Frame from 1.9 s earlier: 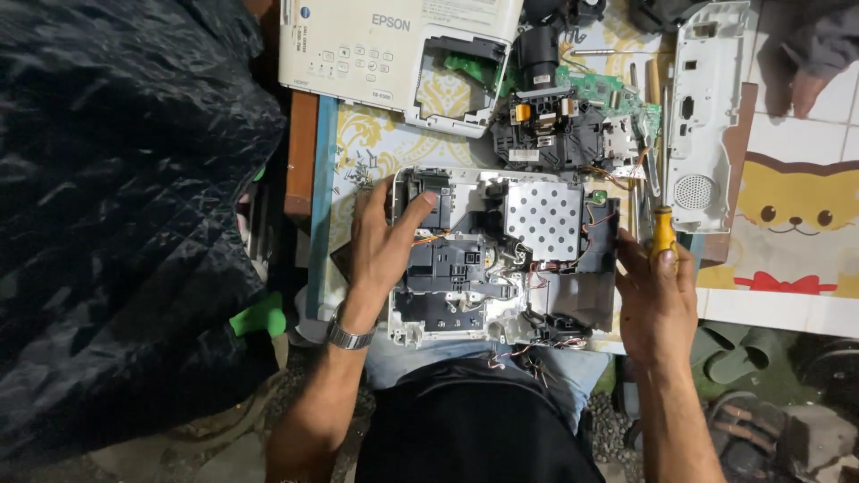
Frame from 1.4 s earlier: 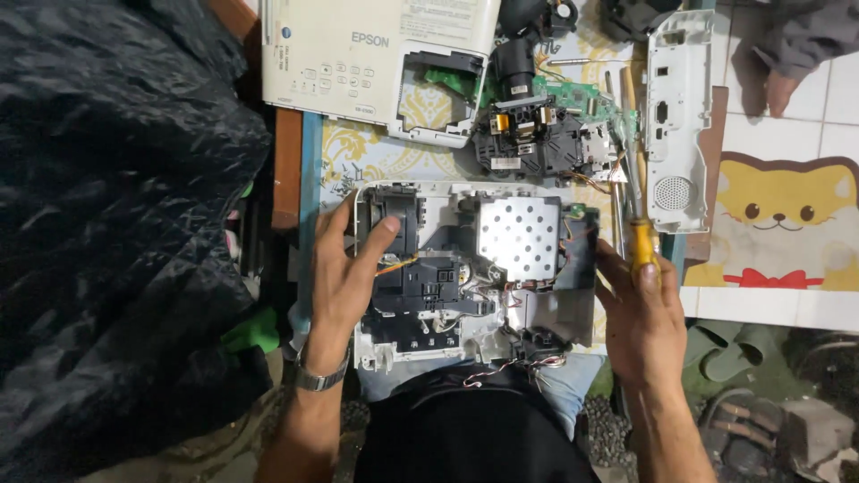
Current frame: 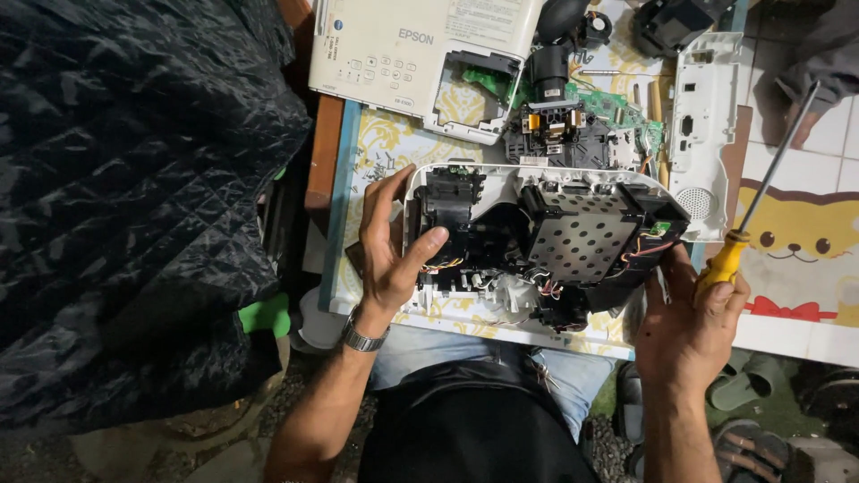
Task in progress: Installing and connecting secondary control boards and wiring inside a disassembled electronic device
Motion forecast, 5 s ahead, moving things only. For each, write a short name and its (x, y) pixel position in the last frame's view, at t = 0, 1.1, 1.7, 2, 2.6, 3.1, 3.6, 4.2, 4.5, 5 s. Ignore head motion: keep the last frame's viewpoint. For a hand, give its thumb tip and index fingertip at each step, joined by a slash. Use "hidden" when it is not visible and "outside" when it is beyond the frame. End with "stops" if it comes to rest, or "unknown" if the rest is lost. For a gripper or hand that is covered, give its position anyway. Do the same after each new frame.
open projector chassis: (537, 244) (532, 253) (519, 253) (514, 263) (519, 240) stops
yellow-handled screwdriver: (746, 221) (730, 220) (673, 210) (674, 218) (670, 193) (668, 201) (682, 203) (678, 208) (680, 224) (601, 233)
left hand: (438, 230)/(410, 169) (432, 217)/(413, 170) (436, 183)/(418, 162) (430, 191)/(403, 179) (437, 167)/(430, 165) (418, 170)/(425, 165) (367, 155)/(372, 156) (368, 147)/(377, 152) (397, 168)/(405, 166) (441, 216)/(445, 214)
right hand: (728, 289)/(720, 264) (721, 279)/(710, 266) (679, 260)/(671, 251) (682, 271)/(678, 265) (680, 241)/(673, 228) (668, 249)/(671, 235) (673, 249)/(680, 241) (672, 255)/(687, 248) (729, 245)/(754, 227) (676, 233)/(694, 212)

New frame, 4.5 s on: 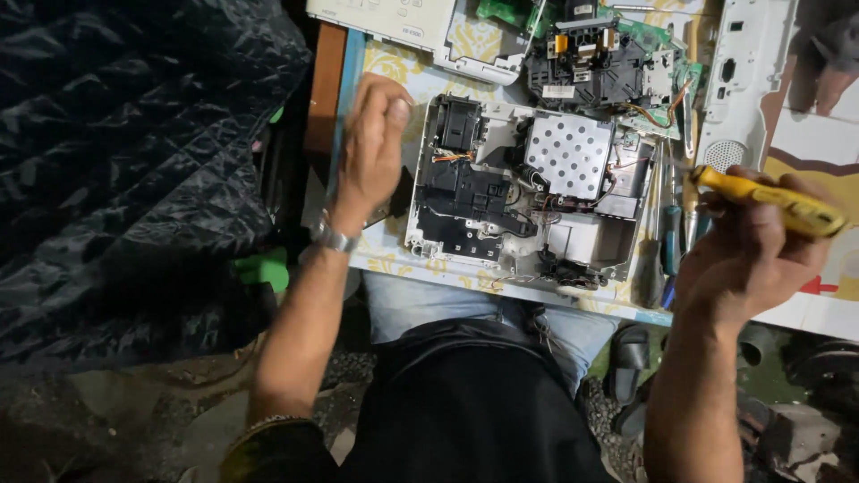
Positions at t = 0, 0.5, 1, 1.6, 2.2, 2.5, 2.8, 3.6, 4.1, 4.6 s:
yellow-handled screwdriver: (709, 177) (626, 181) (612, 180) (615, 177) (600, 173) (598, 175) (636, 153) (538, 139) (528, 136) (499, 126)
small metal screw: hidden (460, 171) (453, 168) (460, 164) (448, 155) (451, 157) (472, 143) (470, 150) (465, 150) hidden
left hand: (404, 105)/(412, 106) (452, 160)/(456, 158) (443, 156)/(455, 168) (452, 167)/(463, 162) (442, 160)/(448, 151) (443, 164)/(452, 152) (447, 174)/(460, 119) (388, 192)/(391, 179) stops
right hand: (762, 200)/(792, 182) (711, 182)/(734, 158) (690, 184)/(709, 166) (696, 181)/(717, 160) (667, 186)/(701, 168) (639, 195)/(706, 174) (694, 155)/(789, 129) (547, 132)/(582, 106) (534, 132)/(565, 105) (463, 135)/(533, 109)

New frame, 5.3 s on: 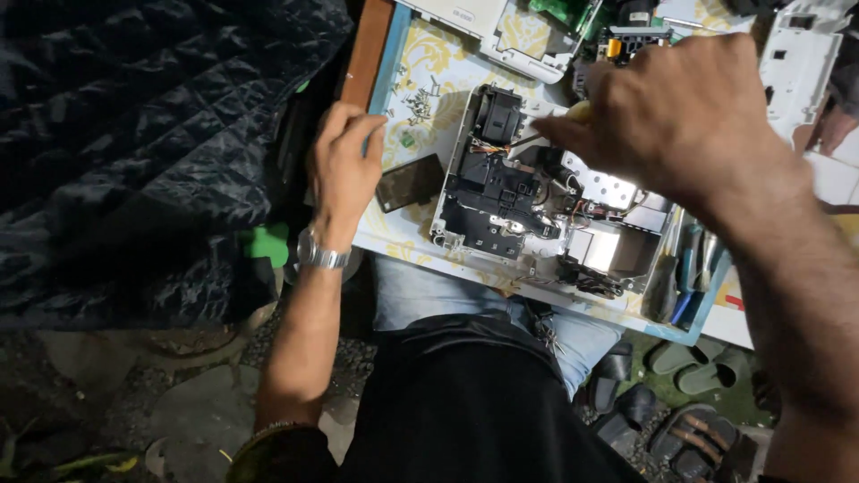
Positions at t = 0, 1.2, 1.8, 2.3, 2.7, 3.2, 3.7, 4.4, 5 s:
yellow-handled screwdriver: (574, 114) (564, 112) (561, 118) (556, 112) (563, 114) (543, 125) (563, 132) (683, 191) (674, 228)
left hand: (379, 128)/(385, 122) (397, 106)/(394, 113) (389, 113)/(390, 115) (474, 271)/(487, 221) (444, 386)/(489, 385) (395, 166)/(396, 159) (401, 125)/(412, 117) (411, 119)/(402, 128) (404, 101)/(405, 107)
right hand: (547, 136)/(647, 143) (535, 117)/(611, 111) (533, 120)/(615, 127) (553, 132)/(575, 98) (563, 112)/(586, 95) (537, 130)/(586, 100) (564, 121)/(569, 106) (721, 201)/(796, 216) (711, 240)/(773, 267)

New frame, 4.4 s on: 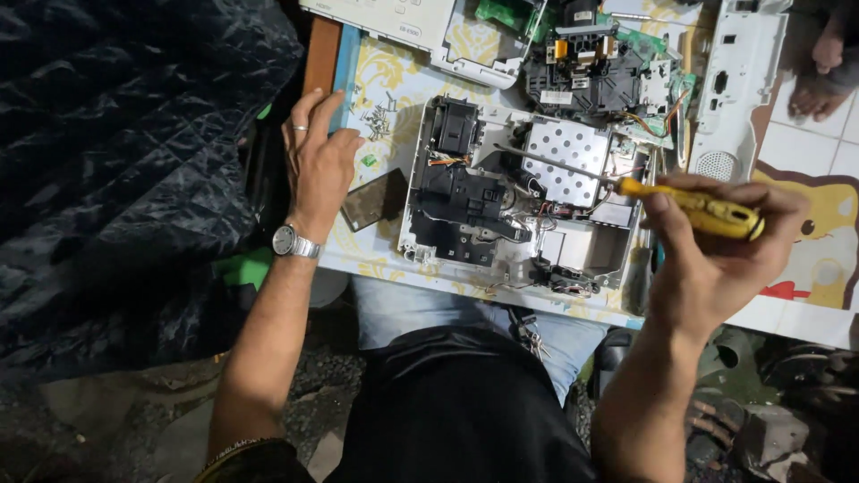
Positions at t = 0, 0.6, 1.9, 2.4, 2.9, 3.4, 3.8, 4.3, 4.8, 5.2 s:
yellow-handled screwdriver: (625, 186) (626, 222) (591, 215) (624, 205) (597, 212) (561, 215) (551, 212) (548, 211) (523, 211) (510, 205)
small metal screw: hidden hidden (448, 170) (470, 178) (487, 195) (496, 211) (489, 208) (488, 209) hidden hidden
left hand: (366, 136)/(357, 146) (347, 122)/(348, 127) (437, 167)/(439, 169) (461, 179)/(467, 174) (468, 244)/(488, 236) (469, 255)/(481, 254) (472, 259)/(482, 254) (472, 259)/(481, 256) (474, 259)/(483, 256) (465, 227)/(473, 214)
right hand: (662, 193)/(734, 203) (662, 232)/(724, 254) (636, 226)/(692, 230) (676, 223)/(764, 201) (615, 213)/(697, 197) (569, 215)/(607, 201) (559, 214)/(595, 197) (557, 212)/(590, 198) (524, 225)/(535, 207) (516, 219)/(528, 206)

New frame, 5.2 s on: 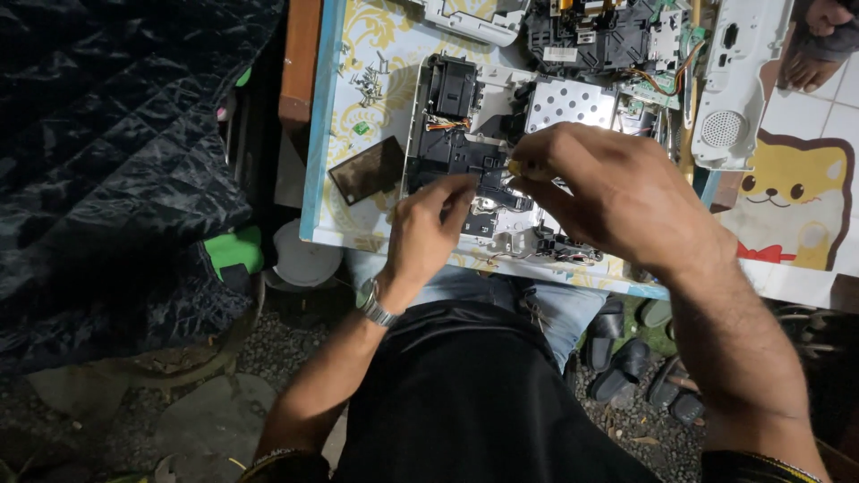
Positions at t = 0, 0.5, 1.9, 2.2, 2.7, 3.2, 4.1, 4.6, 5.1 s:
yellow-handled screwdriver: (519, 168) (525, 162) (541, 165) (550, 170) (535, 175) (541, 168) (534, 166) (540, 177) (536, 181)
left hand: (468, 195)/(475, 181) (485, 177)/(502, 159) (435, 175)/(441, 153) (342, 175)/(352, 158) (332, 158)/(337, 151) (338, 146)/(338, 134) (359, 97)/(340, 105) (376, 82)/(380, 86) (371, 77)/(377, 84)
right hand: (526, 183)/(540, 168) (527, 179)/(537, 149) (510, 167)/(584, 170) (525, 176)/(621, 200) (521, 189)/(567, 178) (552, 199)/(595, 147) (529, 196)/(595, 155) (532, 191)/(594, 163) (521, 181)/(567, 165)

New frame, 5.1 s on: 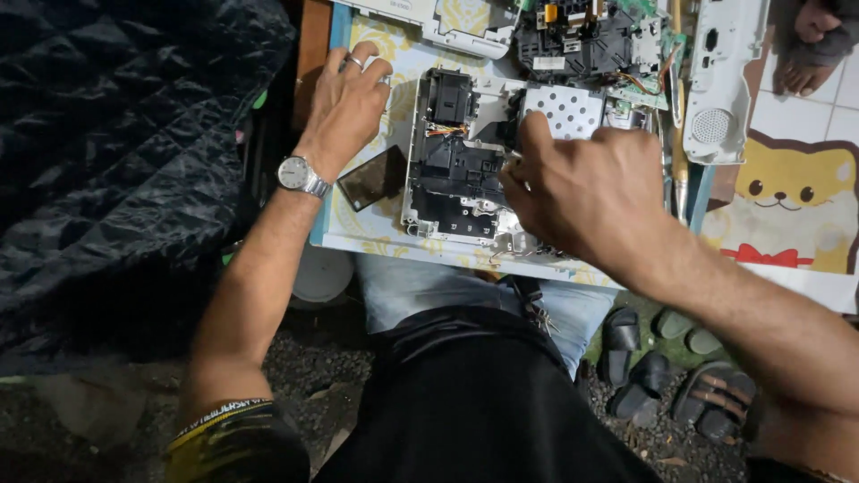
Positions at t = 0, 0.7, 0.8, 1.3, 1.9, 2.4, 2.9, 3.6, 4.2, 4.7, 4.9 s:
yellow-handled screwdriver: (521, 168) (612, 137) (642, 132) (630, 162) (634, 166) (625, 175) (631, 173) (577, 197) (580, 214) (600, 222) (613, 203)
small metal screw: hidden hidden hidden hidden hidden hidden hidden (441, 172) (454, 202) (472, 213) (478, 191)
left hand: (370, 90)/(376, 96) (388, 84)/(382, 95) (386, 87)/(381, 97) (381, 82)/(379, 92) (357, 70)/(355, 76) (369, 94)/(362, 95) (362, 109)/(359, 97) (441, 178)/(440, 162) (448, 205)/(456, 202) (466, 213)/(473, 212) (467, 195)/(476, 188)
right hand: (507, 169)/(549, 151) (601, 143)/(675, 105) (666, 129)/(743, 110) (668, 163)/(722, 157) (676, 165)/(727, 165) (667, 175)/(713, 180) (675, 176)/(720, 179) (629, 202)/(664, 190) (628, 224)/(667, 205) (637, 243)/(693, 218) (658, 208)/(723, 194)

